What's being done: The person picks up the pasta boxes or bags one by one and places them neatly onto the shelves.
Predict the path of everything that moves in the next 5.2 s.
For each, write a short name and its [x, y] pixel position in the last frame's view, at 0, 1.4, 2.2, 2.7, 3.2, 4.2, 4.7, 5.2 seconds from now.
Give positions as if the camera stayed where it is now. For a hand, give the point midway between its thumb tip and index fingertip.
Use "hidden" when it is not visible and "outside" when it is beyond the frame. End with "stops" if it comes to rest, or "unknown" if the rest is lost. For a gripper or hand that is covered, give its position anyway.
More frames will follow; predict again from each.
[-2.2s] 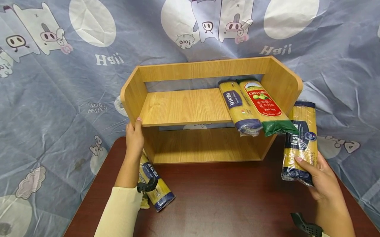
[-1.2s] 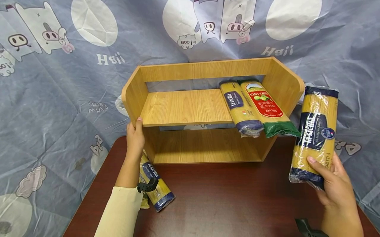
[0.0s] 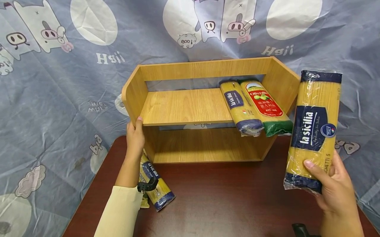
La Sicilia spaghetti bag with dark navy label and round seal: [313, 130] [258, 135] [229, 140] [224, 139] [224, 134] [221, 118] stops
right hand: [316, 151] [267, 153] [241, 151] [235, 148] [236, 143] [234, 131] [235, 138] [231, 139]

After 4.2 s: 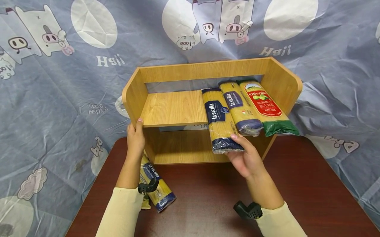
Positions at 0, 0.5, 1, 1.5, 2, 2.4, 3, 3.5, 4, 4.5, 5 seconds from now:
La Sicilia spaghetti bag with dark navy label and round seal: [220, 118] [219, 118] [219, 117] [218, 111] stops
left hand: [144, 118] [144, 118] [144, 118] [144, 118] [144, 118] [145, 117] [141, 123] [140, 131] [142, 138] [141, 149] [143, 164]
right hand: [234, 131] [234, 138] [230, 139] [229, 128] [228, 128] [228, 143] [240, 146] [263, 129] [289, 104] [302, 88] [295, 82]

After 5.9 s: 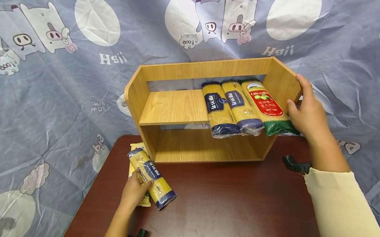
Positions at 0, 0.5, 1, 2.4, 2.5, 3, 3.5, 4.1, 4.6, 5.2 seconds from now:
La Sicilia spaghetti bag with purple-blue label and ends: [152, 178] [152, 178] [148, 176] [139, 170] [139, 170] [138, 169] [135, 169] [138, 168] [138, 166] [136, 162]
left hand: [148, 176] [147, 176] [144, 171] [139, 175] [140, 177] [141, 178] [139, 174] [143, 172] [143, 172] [140, 169]

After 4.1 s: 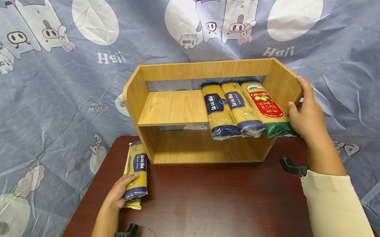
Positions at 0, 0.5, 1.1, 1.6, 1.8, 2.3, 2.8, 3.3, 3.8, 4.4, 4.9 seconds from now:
La Sicilia spaghetti bag with purple-blue label and ends: [137, 170] [136, 169] [134, 164] [133, 161] [132, 160] [127, 158] [123, 155] [134, 154] [146, 150] [150, 150] [153, 145]
left hand: [142, 174] [142, 173] [139, 170] [138, 169] [138, 169] [137, 169] [136, 168] [145, 168] [154, 167] [158, 164] [159, 158]

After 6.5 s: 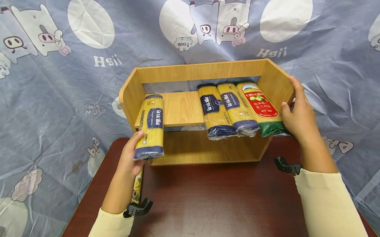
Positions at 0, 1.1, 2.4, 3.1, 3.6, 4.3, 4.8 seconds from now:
La Sicilia spaghetti bag with purple-blue label and ends: [150, 125] [155, 124] [173, 117] [184, 113] [191, 111] stops
left hand: [148, 130] [152, 141] [172, 132] [184, 126] [191, 122] [193, 121] [191, 127]

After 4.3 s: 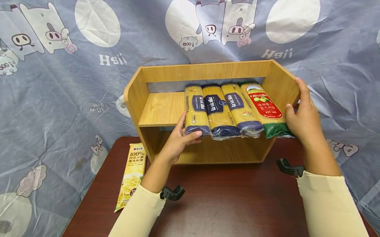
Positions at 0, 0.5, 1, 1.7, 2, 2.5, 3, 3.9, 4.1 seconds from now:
left hand: [197, 121] [195, 127] [186, 138] [162, 149] [150, 155] [138, 164] [130, 170] [131, 186] [132, 190]

